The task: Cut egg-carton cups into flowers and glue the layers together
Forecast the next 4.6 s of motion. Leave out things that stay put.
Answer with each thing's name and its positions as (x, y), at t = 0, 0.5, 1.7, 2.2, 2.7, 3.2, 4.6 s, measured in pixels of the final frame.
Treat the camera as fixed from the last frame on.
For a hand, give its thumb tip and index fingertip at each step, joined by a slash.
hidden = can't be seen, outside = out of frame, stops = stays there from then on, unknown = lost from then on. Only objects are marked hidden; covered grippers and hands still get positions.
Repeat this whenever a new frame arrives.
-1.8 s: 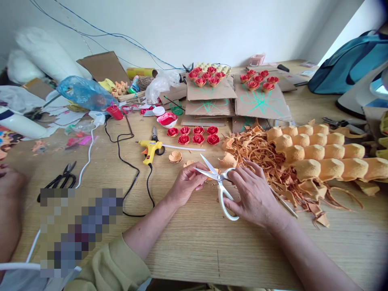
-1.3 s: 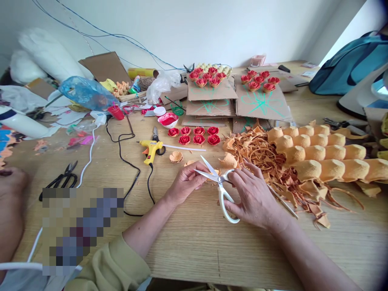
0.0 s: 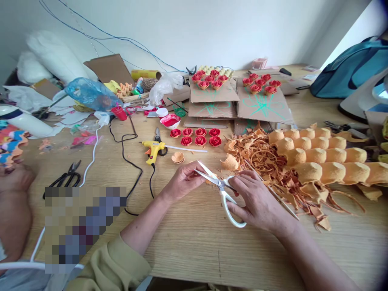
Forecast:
white-handled scissors: (221, 184) (228, 175) (245, 161) (238, 166) (220, 179) (220, 181) (220, 183)
orange egg-carton cup: (208, 179) (210, 176) (220, 177) (214, 174) (202, 163) (203, 166) (203, 168)
left hand: (210, 179)/(208, 181) (207, 175)/(210, 174) (220, 189)/(219, 166) (216, 182)/(212, 161) (204, 170)/(200, 154) (207, 175)/(203, 158) (208, 179)/(204, 159)
right hand: (224, 202)/(233, 199) (228, 188)/(235, 192) (227, 183)/(232, 170) (221, 188)/(228, 181) (217, 194)/(223, 195) (220, 196)/(226, 193) (222, 201)/(231, 199)

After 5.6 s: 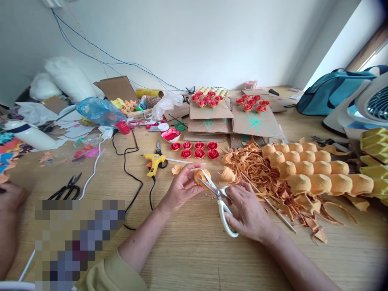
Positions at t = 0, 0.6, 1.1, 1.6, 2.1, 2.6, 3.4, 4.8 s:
white-handled scissors: (219, 195) (219, 194) (220, 199) (221, 192) (231, 177) (236, 175) (221, 190) (221, 191)
orange egg-carton cup: (202, 177) (202, 177) (202, 178) (201, 177) (209, 185) (214, 192) (203, 181) (210, 189)
left hand: (205, 188)/(202, 167) (204, 188)/(201, 168) (204, 189)/(202, 168) (201, 186)/(200, 166) (211, 191)/(207, 177) (211, 189)/(209, 183) (204, 180)/(202, 179) (210, 187)/(210, 185)
right hand: (220, 211)/(230, 208) (220, 211)/(228, 208) (221, 213)/(230, 215) (221, 205)/(227, 210) (222, 200)/(221, 190) (222, 196)/(225, 185) (226, 204)/(231, 201) (223, 206)/(227, 197)

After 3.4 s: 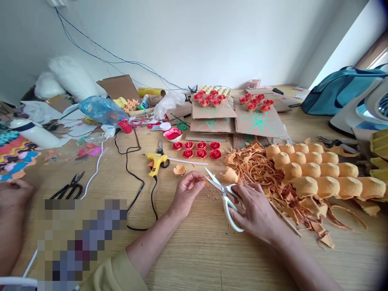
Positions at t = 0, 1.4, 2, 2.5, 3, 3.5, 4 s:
white-handled scissors: (224, 191) (224, 193) (224, 195) stops
orange egg-carton cup: (206, 182) (212, 190) (213, 191) (211, 193) stops
left hand: (206, 181)/(204, 180) (212, 188)/(212, 186) (213, 190)/(213, 190) (211, 192)/(211, 193) (212, 193)/(212, 194) (211, 196)/(210, 196) (209, 193)/(208, 194)
right hand: (228, 205)/(234, 202) (225, 208)/(230, 199) (224, 212)/(231, 203) (227, 214)/(235, 212) (225, 214)/(231, 205) (225, 216)/(234, 213) (229, 210)/(235, 213)

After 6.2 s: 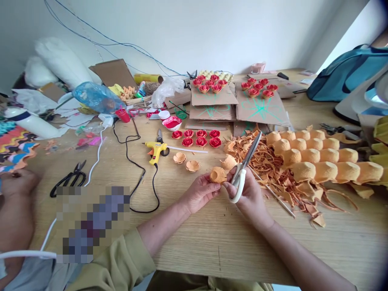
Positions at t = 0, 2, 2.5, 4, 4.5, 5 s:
white-handled scissors: (244, 166) hidden (245, 161) (253, 161) (263, 159) (259, 160)
orange egg-carton cup: (218, 175) (270, 174) (225, 155) (225, 169) (234, 169) (230, 172)
orange egg-carton flower layer: hidden hidden hidden (222, 171) (200, 171) (185, 172)
left hand: (222, 187)/(223, 178) (288, 191)/(286, 182) (229, 161)/(222, 164) (237, 180)/(234, 172) (186, 172)/(192, 168) (188, 169)/(191, 170)

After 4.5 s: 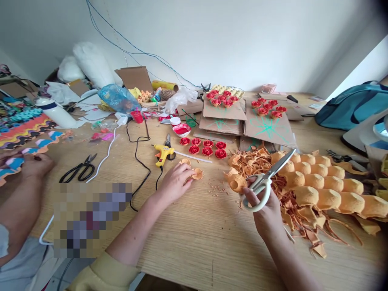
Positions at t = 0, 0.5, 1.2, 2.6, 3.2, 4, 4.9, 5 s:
white-handled scissors: (267, 177) (263, 178) (258, 179) (228, 194) (225, 195) (227, 195) (232, 198) (232, 198)
orange egg-carton cup: (237, 183) (233, 185) (229, 186) (208, 169) (206, 170) (212, 175) stops
orange egg-carton flower layer: (206, 180) (189, 179) (181, 178) stops
left hand: (190, 178)/(196, 176) (192, 176)/(195, 177) (179, 183)/(184, 181) (212, 177)/(208, 172) (209, 177)/(204, 175) (220, 184)/(214, 182) (222, 186)/(218, 186) (222, 186)/(218, 186)
right hand: (243, 187)/(248, 182) (240, 189)/(245, 184) (236, 192)/(240, 185) (222, 204)/(228, 206) (223, 205)/(229, 206) (223, 206)/(225, 208) (226, 208)/(227, 204) (226, 208)/(227, 205)

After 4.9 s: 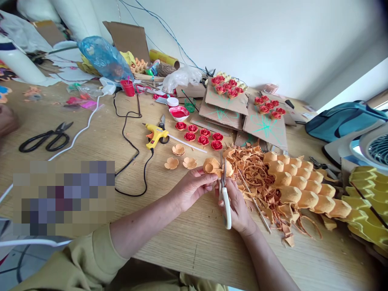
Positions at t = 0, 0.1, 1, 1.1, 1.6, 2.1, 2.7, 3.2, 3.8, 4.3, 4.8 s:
white-handled scissors: (224, 190) (225, 190) (223, 191) (225, 190) (239, 177) (243, 177) (219, 183) (218, 184) (218, 188) stops
orange egg-carton cup: (211, 167) (211, 166) (208, 162) (208, 162) (215, 170) (220, 178) (207, 163) (207, 164) (207, 165) stops
left hand: (220, 177)/(215, 177) (219, 177)/(214, 176) (212, 167)/(208, 168) (211, 166)/(206, 168) (217, 180)/(219, 173) (223, 190)/(227, 182) (210, 171)/(207, 169) (211, 175)/(207, 173) (213, 178)/(210, 175) (212, 179)/(209, 176) (213, 181)/(210, 178)
right hand: (217, 199)/(218, 195) (218, 199)/(218, 196) (217, 200)/(218, 201) (218, 199)/(218, 200) (220, 193)/(222, 183) (221, 188)/(227, 182) (218, 197)/(225, 197) (215, 198)/(225, 196) (215, 203)/(223, 201) stops

